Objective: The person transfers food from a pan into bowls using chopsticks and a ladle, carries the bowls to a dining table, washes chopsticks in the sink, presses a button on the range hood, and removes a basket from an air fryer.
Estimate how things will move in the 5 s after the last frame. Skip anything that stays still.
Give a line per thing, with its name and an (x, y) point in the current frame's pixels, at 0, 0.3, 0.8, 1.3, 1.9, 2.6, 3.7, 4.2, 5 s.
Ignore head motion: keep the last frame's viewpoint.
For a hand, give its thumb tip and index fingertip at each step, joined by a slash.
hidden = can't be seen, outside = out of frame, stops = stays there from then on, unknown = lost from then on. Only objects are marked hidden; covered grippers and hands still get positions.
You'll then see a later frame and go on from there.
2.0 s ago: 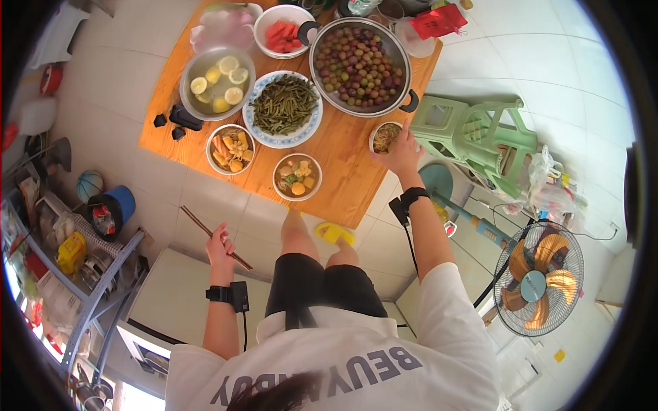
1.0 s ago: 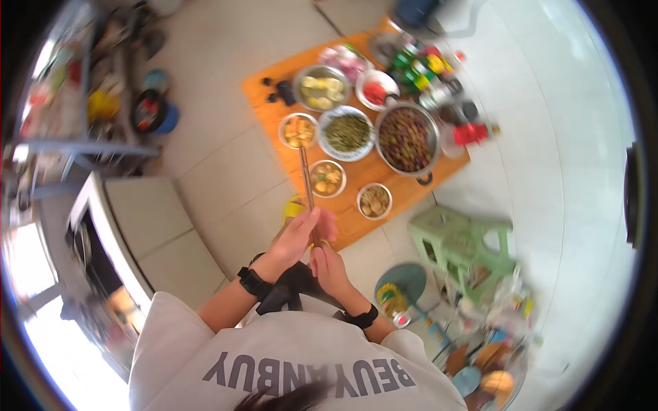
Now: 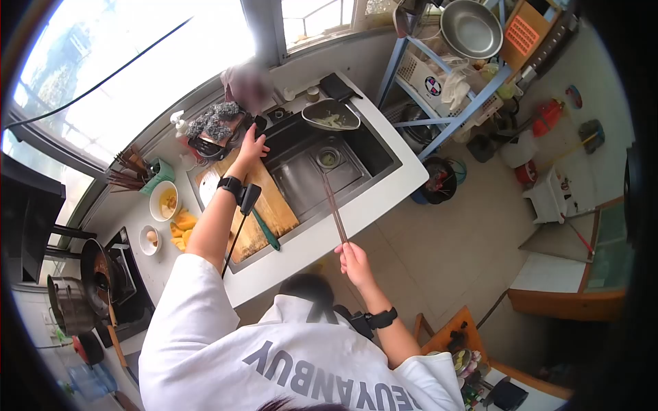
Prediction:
pair of brown wooden chopsticks: (336, 214) (316, 167) (312, 159) (323, 154) (313, 156) (324, 164) (321, 158) (318, 163) (339, 173)
left hand: (264, 137)/(254, 124) (268, 137)/(261, 122) (307, 158)/(320, 158) (320, 153)/(332, 153) (311, 156)/(321, 155) (318, 157)/(327, 158) (315, 151)/(327, 150) (317, 158)/(327, 157) (294, 161)/(300, 163)
right hand: (346, 245)/(337, 254) (324, 186)/(315, 194) (325, 172)/(320, 178) (342, 171)/(335, 176) (333, 172)/(327, 178) (335, 173)/(333, 165) (336, 171)/(334, 165) (336, 176)/(334, 172) (361, 185)/(358, 182)

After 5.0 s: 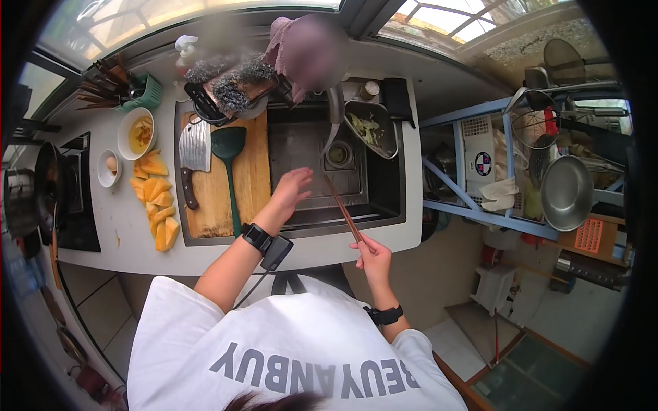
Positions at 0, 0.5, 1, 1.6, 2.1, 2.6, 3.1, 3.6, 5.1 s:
pair of brown wooden chopsticks: (345, 213) (349, 233) (352, 224) (225, 250) (64, 156) (73, 128) (131, 136) (141, 132) (99, 186)
left hand: (306, 171)/(311, 170) (281, 115)/(288, 101) (285, 199)/(292, 189) (219, 244)/(232, 241) (65, 149)/(72, 144) (76, 117)/(82, 113) (124, 132)/(132, 129) (136, 130)/(138, 133) (181, 396)/(184, 401)
right hand: (360, 243)/(358, 233) (365, 254)/(363, 247) (364, 253)/(361, 245) (279, 262)/(267, 251) (266, 238)/(261, 230) (261, 241)/(257, 231) (257, 257)/(251, 250) (267, 271)/(261, 264) (164, 354)/(161, 351)

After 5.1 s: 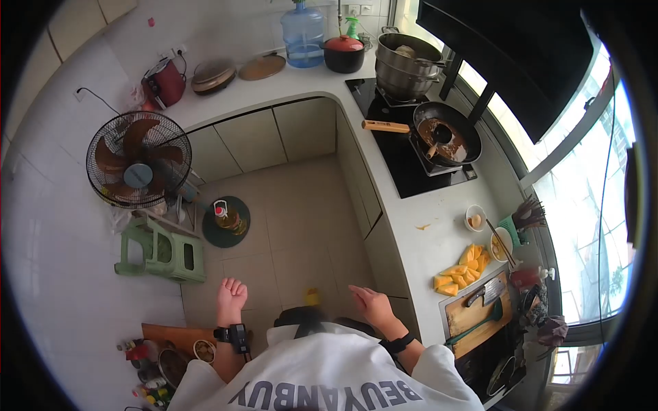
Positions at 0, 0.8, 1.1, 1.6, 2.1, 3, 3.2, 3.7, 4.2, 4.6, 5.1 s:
red and black air fryer basket with toast: (152, 95) (152, 95) (152, 95) (152, 95) (152, 95) (152, 95) (152, 95) (152, 95) (161, 92) (167, 94) (200, 93)
left hand: (228, 280)/(223, 284) (252, 229)/(243, 236) (258, 187)/(247, 192) (263, 151)/(258, 147) (268, 97)/(266, 93) (210, 81)/(211, 81) (187, 93)/(187, 95) (164, 108)/(156, 113) (159, 109)/(156, 107) (169, 118)/(164, 118) (209, 124)/(203, 124)
right hand: (355, 299)/(355, 294) (405, 179)/(414, 186) (445, 59)/(455, 68) (448, 4)/outside outside (258, 47)/(252, 47) (243, 53)/(238, 52) (231, 61)/(226, 61) (222, 66)/(217, 66) (226, 60)/(221, 61) (239, 57)/(235, 59)

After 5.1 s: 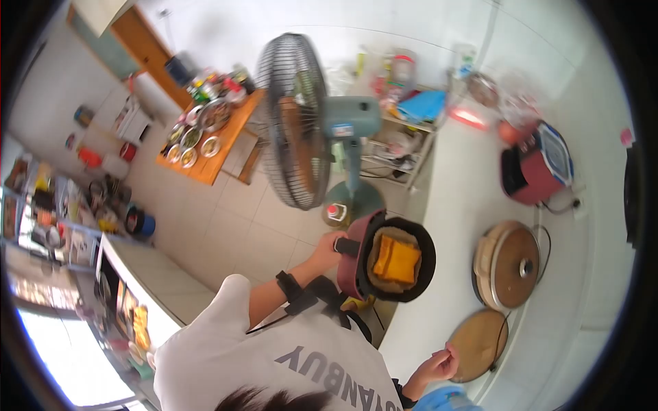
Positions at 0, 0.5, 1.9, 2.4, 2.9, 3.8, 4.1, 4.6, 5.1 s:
red and black air fryer basket with toast: (391, 258) (246, 239) (114, 276) (101, 292) (104, 307) (109, 293) stops
green spatula: hidden hidden (127, 309) (127, 309) (127, 307) (121, 266) (123, 265) (124, 265) (114, 265)
left hand: (342, 252)/(346, 243) (239, 247)/(239, 241) (136, 295)/(131, 298) (121, 316)/(116, 316) (117, 315)/(112, 317) (122, 314)/(120, 316) (129, 317)/(125, 319) (126, 319)/(124, 321) (109, 318)/(108, 320)
right hand: (448, 352)/(447, 345) (312, 279)/(303, 275) (124, 215)/(122, 219) (117, 245)/(117, 247) (123, 289)/(121, 290) (116, 253)/(116, 252) (120, 253)/(119, 251) (121, 251)/(119, 249) (100, 268)/(98, 269)

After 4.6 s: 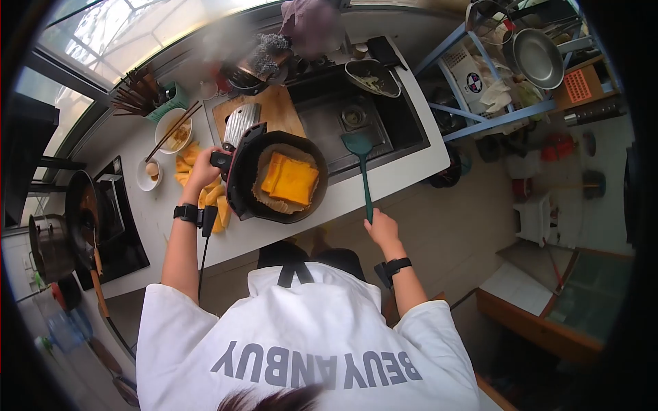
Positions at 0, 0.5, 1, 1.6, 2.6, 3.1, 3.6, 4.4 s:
small black rectangular device: (427, 324) (427, 324) (427, 324) (427, 324) (427, 324) (427, 324) (427, 325) (486, 329)
left hand: (225, 166)/(226, 153) (199, 177)/(197, 170) (262, 158)/(264, 140) (297, 155)/(303, 136) (517, 259)/(522, 248) (536, 254)/(534, 255) (517, 309)/(514, 310) (500, 332)/(496, 332)
right hand: (366, 221)/(375, 216) (363, 174)/(373, 159) (289, 136)/(281, 108) (292, 170)/(304, 146) (504, 306)/(500, 309) (455, 303)/(453, 302) (425, 320)/(425, 315) (481, 326)/(479, 327)

